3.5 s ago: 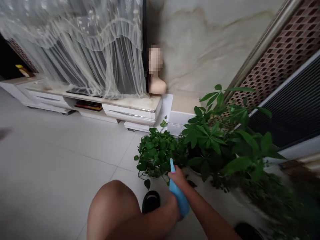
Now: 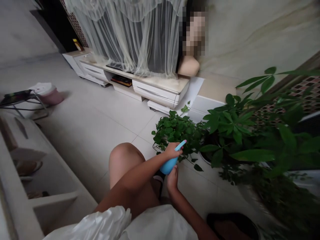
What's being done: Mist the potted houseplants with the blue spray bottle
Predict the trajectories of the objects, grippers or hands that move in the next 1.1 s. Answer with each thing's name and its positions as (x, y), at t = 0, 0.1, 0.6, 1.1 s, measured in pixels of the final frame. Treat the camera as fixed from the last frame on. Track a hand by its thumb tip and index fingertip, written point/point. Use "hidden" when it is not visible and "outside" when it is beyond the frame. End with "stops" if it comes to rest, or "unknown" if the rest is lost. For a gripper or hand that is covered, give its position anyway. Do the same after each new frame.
blue spray bottle: (170, 161) (172, 162) (177, 160) (180, 180)
left hand: (181, 151)/(183, 149) (183, 152)/(185, 149) (187, 149)/(189, 148) (195, 171)/(194, 170)

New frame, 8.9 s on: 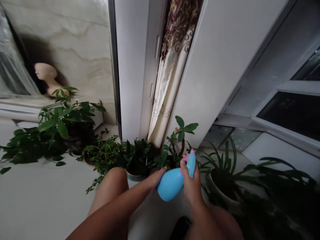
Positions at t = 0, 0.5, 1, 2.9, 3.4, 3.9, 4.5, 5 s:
blue spray bottle: (174, 181) (177, 162) (182, 158) stops
right hand: (182, 159)/(190, 151) (183, 144)/(186, 141) (186, 142)/(186, 139) (185, 143)/(185, 141) stops

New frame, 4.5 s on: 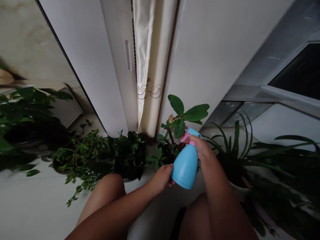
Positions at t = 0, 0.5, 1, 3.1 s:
blue spray bottle: (186, 163) (186, 163) (185, 164) (174, 223)
left hand: (173, 164)/(176, 173) (171, 166)/(175, 176) (172, 165)/(175, 173) outside/(180, 175)
right hand: (185, 136)/(183, 134) (185, 137)/(184, 136) (186, 138)/(185, 135) (176, 195)/(181, 179)

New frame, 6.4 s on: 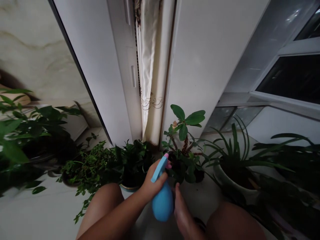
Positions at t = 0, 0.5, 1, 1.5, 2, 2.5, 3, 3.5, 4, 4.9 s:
blue spray bottle: (162, 196) (155, 186) (160, 189) (170, 170) (172, 172) stops
left hand: (166, 176)/(172, 166) (158, 164)/(162, 161) (167, 170)/(170, 165) (176, 151)/(177, 147) (179, 151)/(179, 148) (181, 154)/(182, 151) (180, 151)/(182, 149) (179, 151)/(182, 149) (181, 152)/(182, 150) (181, 153)/(184, 151)

